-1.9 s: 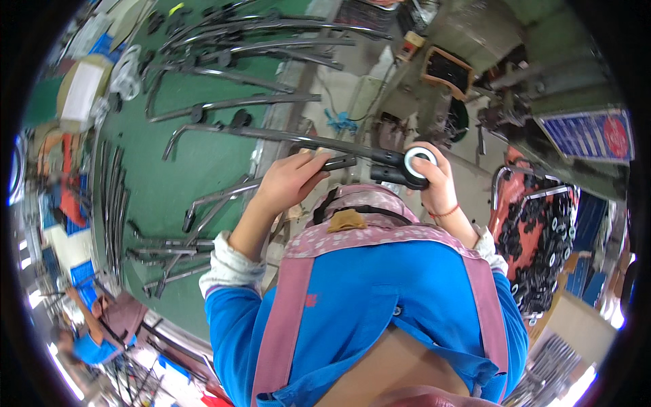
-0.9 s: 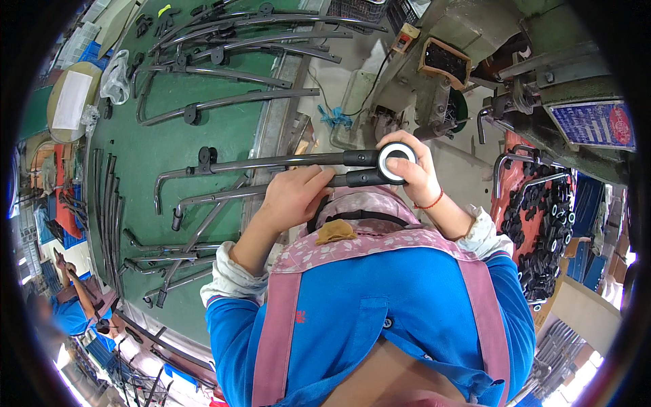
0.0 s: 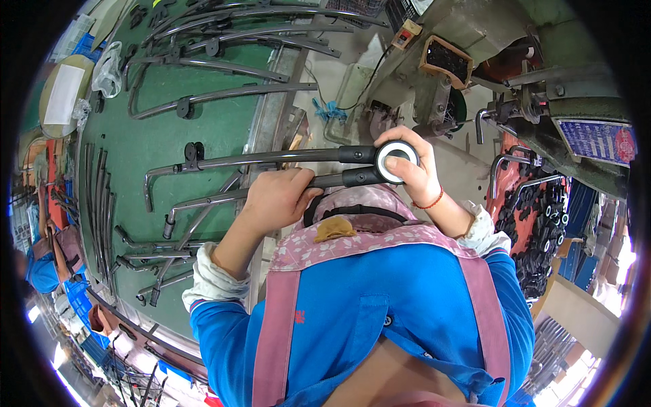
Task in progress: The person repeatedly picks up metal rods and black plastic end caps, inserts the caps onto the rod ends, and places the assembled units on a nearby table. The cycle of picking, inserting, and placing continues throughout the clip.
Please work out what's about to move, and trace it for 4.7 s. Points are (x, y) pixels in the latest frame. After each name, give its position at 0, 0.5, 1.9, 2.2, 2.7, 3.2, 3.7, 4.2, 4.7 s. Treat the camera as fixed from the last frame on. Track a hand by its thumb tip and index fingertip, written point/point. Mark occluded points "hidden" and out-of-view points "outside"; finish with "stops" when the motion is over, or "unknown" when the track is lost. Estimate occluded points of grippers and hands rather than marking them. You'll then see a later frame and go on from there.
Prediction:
bent metal tube with white-ringed black hinge: (277, 157) (284, 148) (377, 78) (377, 77) (374, 76) (375, 85) (353, 86) (340, 75) (334, 76)
bent metal tube with black end fitting: (252, 192) (259, 186) (360, 101) (360, 98) (354, 97) (354, 103) (334, 103) (331, 95) (325, 97)
left hand: (315, 192)/(307, 182) (321, 185)/(312, 172) (362, 95)/(393, 72) (359, 95)/(392, 71) (356, 95)/(393, 70) (357, 106)/(388, 79) (350, 104)/(382, 74) (325, 92)/(345, 68) (317, 92)/(337, 67)
right hand: (387, 163)/(379, 145) (397, 153)/(384, 135) (490, 119)/(493, 106) (484, 108)/(483, 100) (478, 115)/(474, 107) (478, 108)/(476, 99) (479, 114)/(477, 105) (480, 120)/(479, 110) (473, 116)/(475, 103)

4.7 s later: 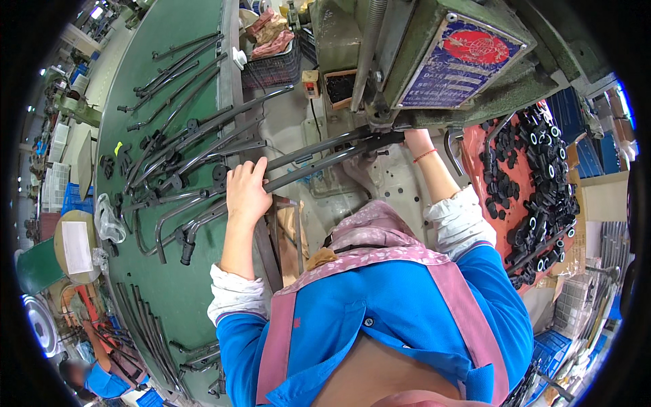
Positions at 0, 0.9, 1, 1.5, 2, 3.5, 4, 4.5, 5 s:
bent metal tube with white-ringed black hinge: (267, 166) (296, 209) (304, 215) (334, 231) (331, 229) (310, 220) (316, 204) (418, 217) (454, 217)
bent metal tube with black end fitting: (270, 186) (295, 234) (303, 239) (338, 254) (332, 252) (316, 242) (314, 229) (409, 237) (450, 232)
left hand: (262, 185)/(263, 160) (299, 228)/(306, 202) (317, 235)/(324, 210) (349, 247)/(348, 218) (341, 245)/(343, 221) (314, 238)/(326, 214) (327, 227)/(336, 197) (338, 238)/(333, 216) (393, 255)/(387, 234)
right hand: (400, 116)/(394, 104) (420, 128)/(419, 130) (394, 100)/(396, 98) (348, 85)/(349, 81) (349, 80)/(352, 77) (380, 140)/(377, 137) (378, 219)/(363, 194) (450, 235)/(446, 220) (513, 274)/(513, 270)

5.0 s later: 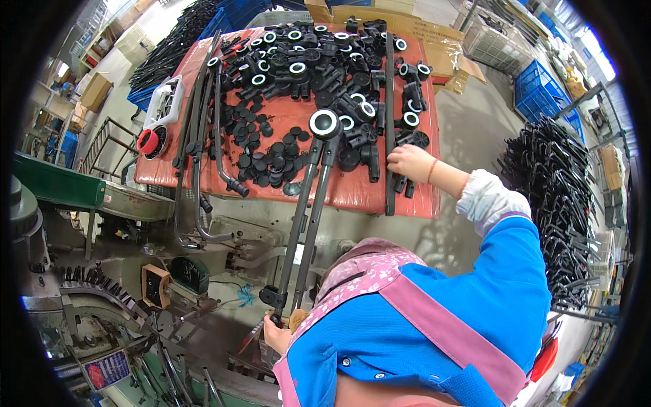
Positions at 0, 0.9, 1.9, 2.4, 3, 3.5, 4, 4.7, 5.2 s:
bent metal tube with white-ringed black hinge: (296, 229) (290, 276) (240, 359) (220, 339) (193, 320) (203, 297) (198, 308) (197, 312) (198, 306)
bent metal tube with black end fitting: (310, 239) (307, 276) (252, 361) (233, 339) (209, 322) (224, 299) (221, 317) (213, 321) (211, 315)
slightly curved flat metal bar: (390, 122) (355, 87) (205, 287) (194, 265) (175, 242) (202, 209) (199, 229) (206, 242) (211, 236)
left hand: (295, 317)/(275, 314) (302, 326)/(279, 330) (267, 385)/(229, 381) (212, 355)/(207, 350) (177, 335)/(178, 332) (178, 318)/(183, 320) (196, 327)/(170, 322) (203, 346)/(177, 328) (201, 341)/(187, 328)
right hand: (397, 172)/(393, 169) (343, 110)/(327, 111) (229, 340)/(216, 323) (211, 320)/(203, 301) (187, 299)/(178, 290) (199, 261)/(189, 260) (217, 276)/(193, 271) (215, 276)/(185, 278) (215, 277)/(185, 278)

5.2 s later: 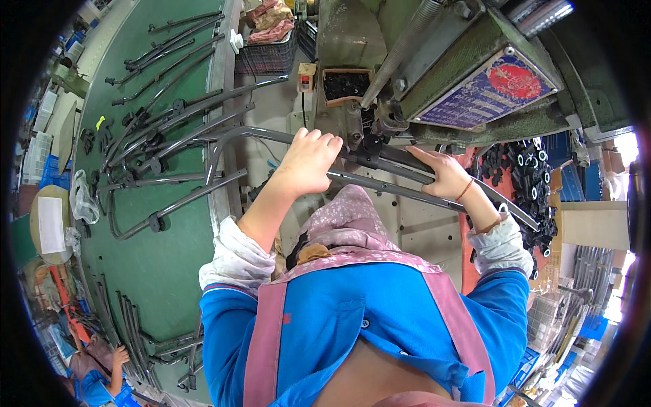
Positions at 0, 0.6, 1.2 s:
bent metal tube with white-ringed black hinge: (381, 165) (393, 155) (404, 204)
bent metal tube with black end fitting: (376, 184) (385, 172) (393, 211)
slightly curved flat metal bar: (463, 178) (439, 156) (443, 194)
left hand: (319, 168)/(333, 148) (335, 170)/(339, 152) (371, 217)/(359, 208)
right hand: (427, 186)/(409, 145) (439, 174)/(422, 136) (419, 218)/(408, 179)

